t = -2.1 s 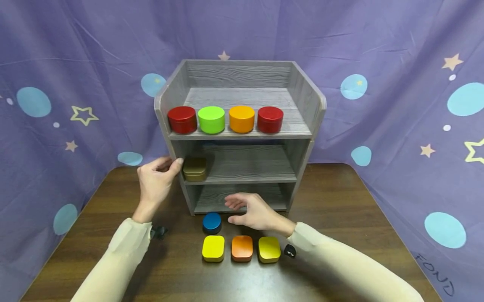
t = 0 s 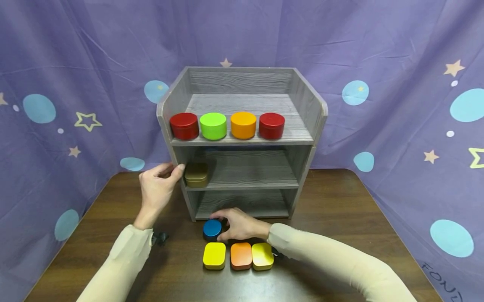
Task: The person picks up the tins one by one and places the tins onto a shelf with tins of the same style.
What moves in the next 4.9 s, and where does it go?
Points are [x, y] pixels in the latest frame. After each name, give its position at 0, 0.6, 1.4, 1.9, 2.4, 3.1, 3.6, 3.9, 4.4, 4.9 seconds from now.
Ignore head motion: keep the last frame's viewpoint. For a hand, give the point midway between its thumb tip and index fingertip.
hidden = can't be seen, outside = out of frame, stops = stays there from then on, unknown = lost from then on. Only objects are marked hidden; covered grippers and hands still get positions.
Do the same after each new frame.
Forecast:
blue round tin: [213, 230] [214, 230] [224, 221] [238, 211] [253, 203] [281, 167] [299, 147] [302, 138] [298, 134] [298, 131]
right hand: [208, 229] [207, 230] [218, 221] [232, 212] [247, 203] [275, 168] [292, 146] [295, 136] [292, 132] [294, 125]

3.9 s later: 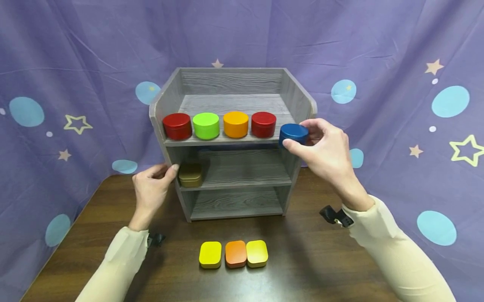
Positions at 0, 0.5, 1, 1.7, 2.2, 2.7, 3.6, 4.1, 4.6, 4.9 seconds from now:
blue round tin: [293, 136] [289, 133] [289, 129] [289, 127] stops
right hand: [286, 134] [284, 130] [285, 124] [286, 128] [287, 128] [287, 149] [276, 190] [267, 211] [264, 235] [263, 238]

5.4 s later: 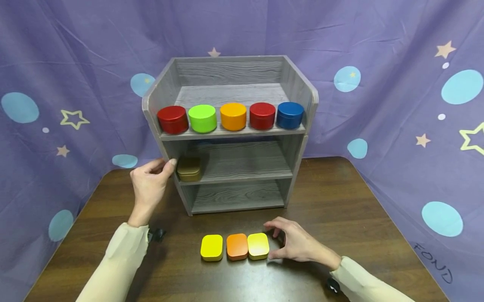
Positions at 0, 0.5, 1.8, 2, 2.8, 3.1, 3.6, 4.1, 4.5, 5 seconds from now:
yellow square tin: [258, 246] [258, 246] [257, 247] [257, 247] [257, 229] [252, 210] [237, 184] [227, 171] [222, 170] [215, 168]
right hand: [261, 241] [258, 246] [252, 249] [252, 250] [252, 231] [247, 213] [232, 186] [223, 171] [219, 170] [212, 168]

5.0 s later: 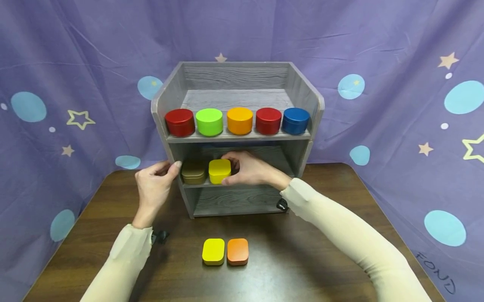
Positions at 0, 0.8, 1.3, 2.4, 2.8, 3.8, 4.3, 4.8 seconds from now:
right hand: [216, 171] [216, 168] [231, 170] [237, 207] [235, 219] [236, 236] [235, 245] [235, 253]

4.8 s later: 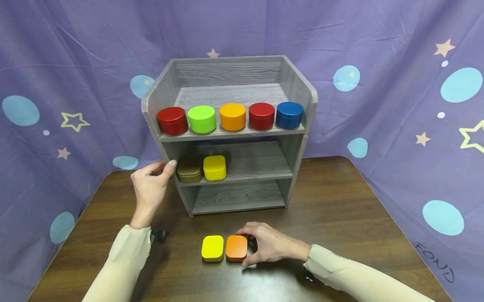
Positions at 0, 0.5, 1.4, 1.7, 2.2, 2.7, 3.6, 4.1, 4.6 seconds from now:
orange square tin: [237, 248] [236, 248] [238, 247] [239, 242] [241, 232] [244, 219] [245, 203] [246, 184] [243, 170]
right hand: [233, 249] [231, 251] [234, 248] [234, 244] [236, 234] [238, 220] [240, 203] [240, 184] [239, 169]

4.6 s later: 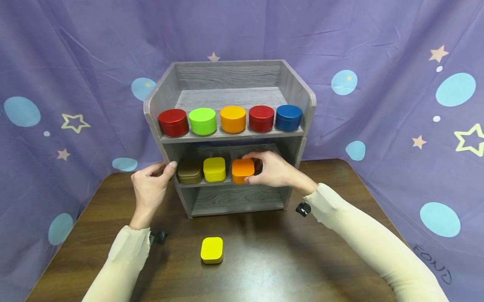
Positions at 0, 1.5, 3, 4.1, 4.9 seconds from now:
right hand: [239, 170] [237, 161] [234, 209] [217, 246] [212, 250]

